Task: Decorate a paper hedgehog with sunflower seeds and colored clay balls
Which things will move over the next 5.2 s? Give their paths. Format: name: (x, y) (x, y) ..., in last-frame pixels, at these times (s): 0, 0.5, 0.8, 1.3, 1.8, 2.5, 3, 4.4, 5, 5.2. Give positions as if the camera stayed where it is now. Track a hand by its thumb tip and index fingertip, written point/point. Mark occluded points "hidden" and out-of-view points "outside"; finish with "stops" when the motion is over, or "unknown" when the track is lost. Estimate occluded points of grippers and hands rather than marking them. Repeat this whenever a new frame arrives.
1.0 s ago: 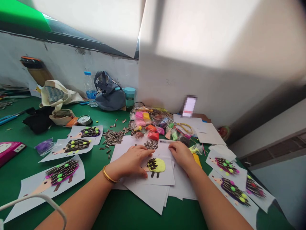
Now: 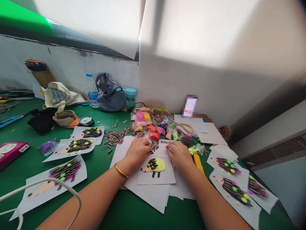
striped sunflower seed: hidden (157, 149) (157, 150) (156, 149) (156, 150) (158, 148) (158, 146) (158, 151) (160, 168) (158, 169)
left hand: (151, 152)/(152, 152) (155, 150)/(157, 149) (155, 152)/(159, 148) (155, 151)/(157, 148) (154, 153)/(155, 151) (158, 149)/(156, 148) (156, 148)/(157, 146) (156, 152)/(157, 153) (149, 152)/(152, 152) (149, 153)/(151, 153)
right hand: (168, 149)/(166, 149) (159, 151)/(157, 150) (159, 151)/(155, 150) (159, 151)/(156, 149) (157, 151)/(158, 157) (158, 150)/(156, 153) (157, 150)/(156, 143) (162, 152)/(159, 152) (164, 167)/(163, 168) (163, 169)/(161, 170)

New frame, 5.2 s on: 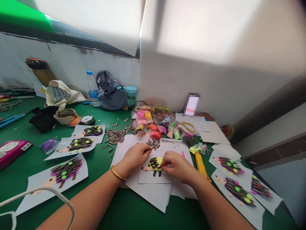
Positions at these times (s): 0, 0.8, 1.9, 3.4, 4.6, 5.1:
left hand: (150, 151)/(153, 152) (150, 151)/(153, 152) (151, 147)/(154, 147) (157, 154)/(156, 149) (156, 155)/(160, 153) (158, 154)/(161, 151)
right hand: (164, 168)/(162, 169) (165, 168)/(162, 171) (163, 156)/(164, 160) (171, 146)/(170, 149) (160, 155)/(161, 156) (160, 153)/(161, 154)

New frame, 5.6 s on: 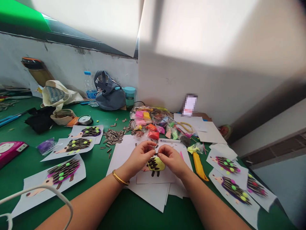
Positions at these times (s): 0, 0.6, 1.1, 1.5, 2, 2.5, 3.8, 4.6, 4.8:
left hand: (157, 151)/(156, 146) (152, 150)/(152, 145) (153, 151)/(153, 146) (153, 152)/(153, 146) (153, 152)/(153, 146) (153, 152)/(153, 147) (148, 151)/(150, 149) (145, 154)/(149, 151) (141, 146)/(144, 145)
right hand: (158, 154)/(159, 154) (162, 156)/(159, 156) (160, 157)/(158, 158) (160, 158)/(158, 158) (160, 158)/(157, 157) (159, 157)/(155, 158) (163, 158)/(160, 160) (160, 159)/(158, 160) (164, 154)/(163, 155)

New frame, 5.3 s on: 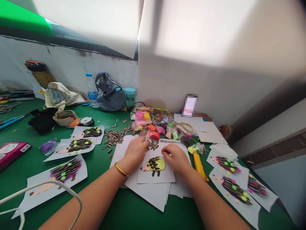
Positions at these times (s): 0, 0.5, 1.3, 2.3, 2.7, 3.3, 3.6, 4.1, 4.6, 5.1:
striped sunflower seed: hidden (149, 144) (154, 152) (153, 153) (152, 153) (165, 149) stops
striped sunflower seed: hidden hidden hidden hidden hidden hidden (148, 142) (158, 156) (160, 160) (158, 162)
left hand: (146, 148)/(147, 149) (148, 146)/(151, 147) (153, 156)/(158, 150) (151, 155)/(155, 152) (150, 155)/(154, 152) (144, 149)/(145, 148) (147, 147)/(147, 149) (157, 155)/(156, 159) (144, 157)/(147, 157) (145, 157)/(148, 158)
right hand: (164, 152)/(162, 154) (164, 150)/(160, 149) (158, 155)/(155, 156) (156, 155)/(153, 156) (154, 155)/(151, 156) (169, 150)/(165, 149) (166, 148)/(163, 147) (161, 156)/(158, 156) (164, 160)/(163, 163) (162, 162)/(161, 165)

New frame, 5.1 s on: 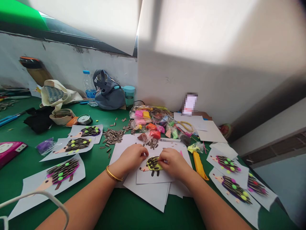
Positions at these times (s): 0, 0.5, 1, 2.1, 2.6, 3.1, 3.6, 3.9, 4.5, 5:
striped sunflower seed: hidden hidden (144, 146) (156, 151) (157, 153) (161, 161) (158, 155) (159, 159) (159, 164) (159, 164)
left hand: (144, 156)/(148, 157) (144, 156)/(147, 155) (144, 149)/(145, 148) (156, 149)/(154, 150) (157, 153)/(156, 152) (150, 151)/(150, 152) (156, 156)/(156, 158) (153, 152)/(153, 153) (147, 154)/(150, 156) (147, 154)/(150, 155)
right hand: (162, 161)/(160, 164) (161, 161)/(159, 162) (164, 154)/(162, 156) (158, 155)/(156, 152) (161, 153)/(158, 153) (166, 161)/(163, 162) (161, 156)/(158, 156) (164, 158)/(163, 160) (163, 164)/(161, 166) (165, 164)/(161, 165)

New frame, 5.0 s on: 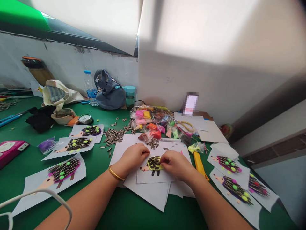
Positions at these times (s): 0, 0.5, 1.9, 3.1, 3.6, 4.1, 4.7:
striped sunflower seed: (166, 149) (166, 149) (164, 151) (159, 155) stops
right hand: (165, 163)/(162, 165) (164, 163)/(161, 166) (168, 153)/(165, 152) (162, 155)/(159, 155) (161, 155)/(158, 155) stops

